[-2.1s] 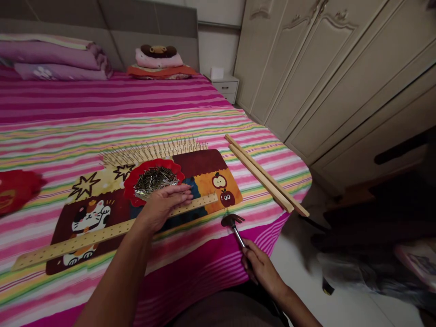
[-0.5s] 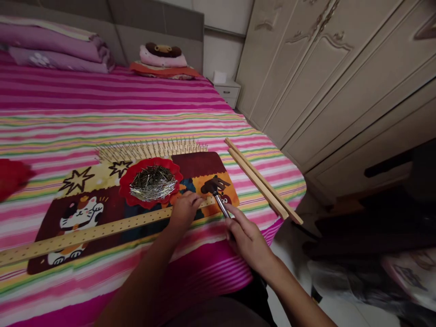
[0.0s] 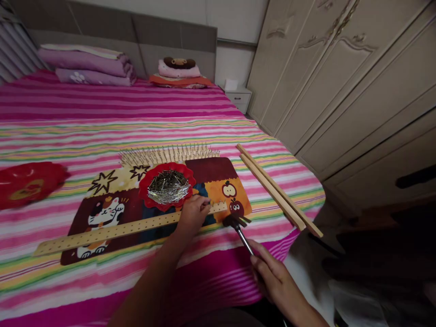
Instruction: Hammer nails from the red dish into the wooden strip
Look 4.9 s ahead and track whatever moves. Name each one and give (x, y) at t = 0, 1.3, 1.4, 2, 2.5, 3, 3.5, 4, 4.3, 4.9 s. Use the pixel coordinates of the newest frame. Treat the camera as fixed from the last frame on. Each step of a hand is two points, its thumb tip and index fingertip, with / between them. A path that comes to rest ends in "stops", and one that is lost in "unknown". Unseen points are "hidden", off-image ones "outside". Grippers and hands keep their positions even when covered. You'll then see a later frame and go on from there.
claw hammer: (249, 248) (249, 255) (248, 256) (249, 257) (250, 258) (249, 259) (234, 220) (249, 256) stops
left hand: (207, 204)/(210, 202) (190, 199)/(191, 195) (192, 202)/(194, 197) (207, 202)/(207, 200) (207, 203)/(206, 202) (207, 203)/(208, 203) (208, 205)/(209, 209) (195, 201)/(198, 200) (177, 197)/(179, 200) (180, 196)/(183, 193)
right hand: (251, 255)/(241, 240) (252, 257)/(245, 248) (252, 257)/(245, 248) (251, 259)/(246, 248) (252, 259)/(246, 248) (250, 260)/(244, 249) (236, 224)/(227, 210) (250, 259)/(241, 249) (250, 259)/(244, 249) (252, 257)/(245, 248)

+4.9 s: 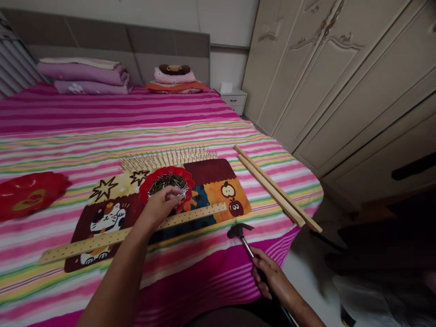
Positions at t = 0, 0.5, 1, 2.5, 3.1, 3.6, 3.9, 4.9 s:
claw hammer: (251, 256) (252, 258) (253, 257) (224, 225) (248, 258) stops
left hand: (180, 199)/(183, 196) (200, 212)/(198, 207) (200, 207)/(198, 205) (201, 209)/(202, 213) (181, 188)/(183, 189) (182, 185)/(181, 188) (177, 190)/(174, 188) (171, 197)/(167, 194)
right hand: (253, 256)/(247, 248) (253, 256)/(247, 246) (253, 256)/(247, 246) (225, 229)/(217, 217) (250, 259)/(244, 252) stops

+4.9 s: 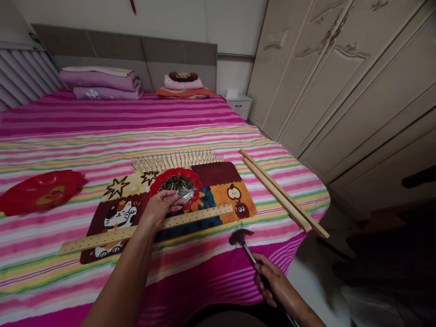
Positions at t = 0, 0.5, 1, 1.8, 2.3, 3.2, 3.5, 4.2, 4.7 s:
claw hammer: (254, 263) (254, 262) (254, 261) (255, 263) (255, 263) (227, 226) (227, 229) (254, 264) (253, 264)
left hand: (181, 196)/(177, 193) (174, 194)/(172, 194) (179, 194)/(171, 199) (201, 210)/(199, 210) (202, 208)/(201, 208) (201, 211)/(203, 213) (202, 211)/(203, 211) (191, 218)/(197, 210) (192, 210)/(193, 208)
right hand: (255, 262)/(249, 253) (255, 261)/(249, 252) (255, 261)/(249, 252) (255, 262)/(248, 252) (255, 261)/(248, 252) (229, 230)/(221, 216) (230, 235)/(220, 222) (254, 263)/(249, 255) (254, 264)/(248, 256)

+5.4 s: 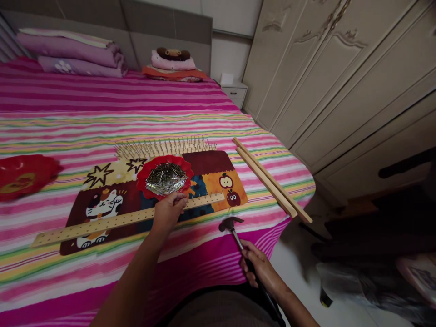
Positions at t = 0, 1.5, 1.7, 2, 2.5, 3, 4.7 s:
left hand: (188, 198)/(187, 199) (182, 199)/(185, 199) (169, 187)/(172, 186) (177, 186)/(177, 187) (171, 182)/(171, 183) (177, 200)/(175, 199) (175, 197)/(178, 194)

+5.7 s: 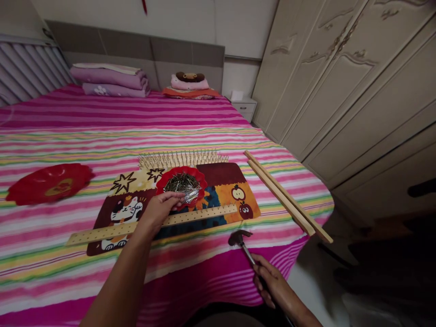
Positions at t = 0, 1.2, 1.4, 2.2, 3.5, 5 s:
claw hammer: (253, 263) (250, 265) (240, 252) (246, 261) (252, 266) (211, 232)
left hand: (183, 198)/(185, 195) (193, 210)/(192, 209) (193, 211)/(192, 213) (186, 209)/(188, 207) (183, 213)/(180, 213) (185, 215)/(187, 217)
right hand: (254, 262)/(247, 254) (251, 266)/(244, 256) (241, 255)/(234, 243) (246, 264)/(238, 255) (253, 266)/(246, 256) (214, 237)/(204, 224)

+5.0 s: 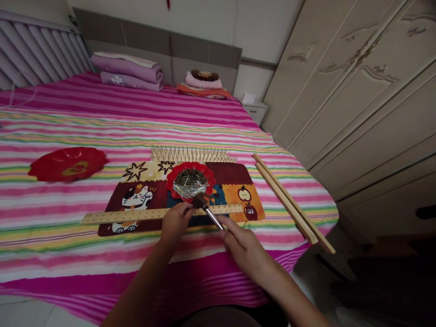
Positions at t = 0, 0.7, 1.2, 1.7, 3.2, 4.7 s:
claw hammer: (219, 226) (251, 264) (251, 263) (252, 264) (204, 223) (253, 268)
wooden strip with rows of holes: (165, 213) (165, 213) (165, 213) (165, 213) (165, 213) (186, 217)
left hand: (192, 209)/(193, 211) (196, 193)/(196, 194) (195, 188)/(195, 191) (189, 198)/(185, 196) (186, 210)/(187, 212) (184, 201)/(185, 198)
right hand: (223, 231)/(212, 219) (254, 265)/(247, 257) (253, 264)/(246, 257) (253, 264)/(247, 256) (208, 227)/(198, 215) (255, 269)/(248, 261)

